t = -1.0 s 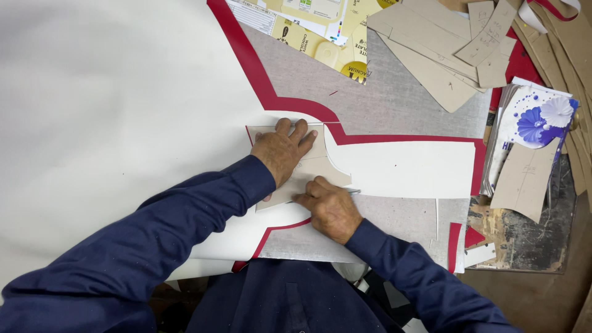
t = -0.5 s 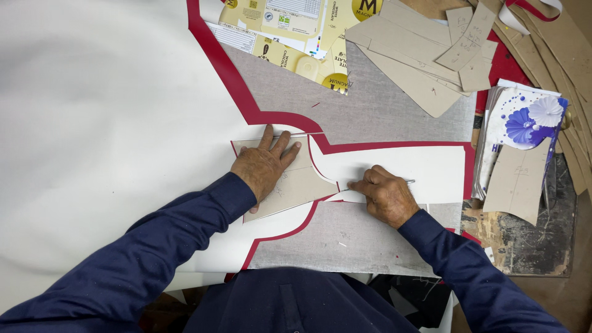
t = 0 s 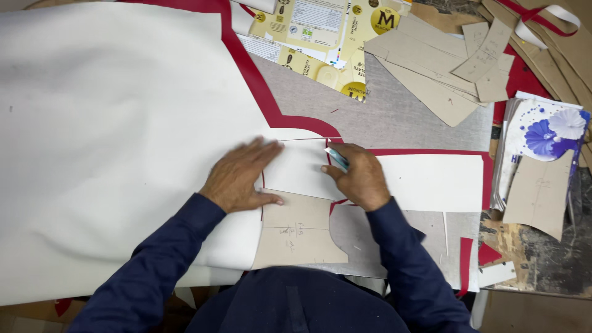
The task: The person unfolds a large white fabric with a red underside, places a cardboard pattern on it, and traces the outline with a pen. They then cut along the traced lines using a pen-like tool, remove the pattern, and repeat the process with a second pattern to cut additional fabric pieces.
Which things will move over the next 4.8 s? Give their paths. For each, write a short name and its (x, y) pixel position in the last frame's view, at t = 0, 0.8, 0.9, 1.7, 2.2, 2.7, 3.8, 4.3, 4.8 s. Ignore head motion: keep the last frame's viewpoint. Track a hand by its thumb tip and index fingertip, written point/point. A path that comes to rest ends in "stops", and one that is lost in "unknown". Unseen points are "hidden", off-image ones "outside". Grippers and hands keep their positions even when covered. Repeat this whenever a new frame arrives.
teal pen-like cutting knife: (338, 158) (319, 162) (317, 163) (293, 142) (302, 141) (301, 151) (340, 153) (335, 163) (353, 152)
small white fabric piece with red underside: (301, 168) (288, 169) (289, 168) (283, 174) (283, 174) (293, 169) (278, 170) outside outside
left hand: (281, 213)/(279, 152) (275, 203)/(251, 125) (276, 177)/(242, 115) (273, 158)/(232, 108) (272, 158)/(232, 109) (272, 154)/(235, 106) (276, 158)/(276, 145) (238, 11)/outside (298, 229)/(305, 200)
right hand: (325, 171)/(333, 148) (300, 175)/(309, 173) (299, 178)/(308, 176) (277, 145)/(266, 139) (284, 147)/(272, 139) (286, 170)/(297, 150) (322, 149)/(336, 150) (327, 150)/(343, 159) (336, 151)/(342, 155)

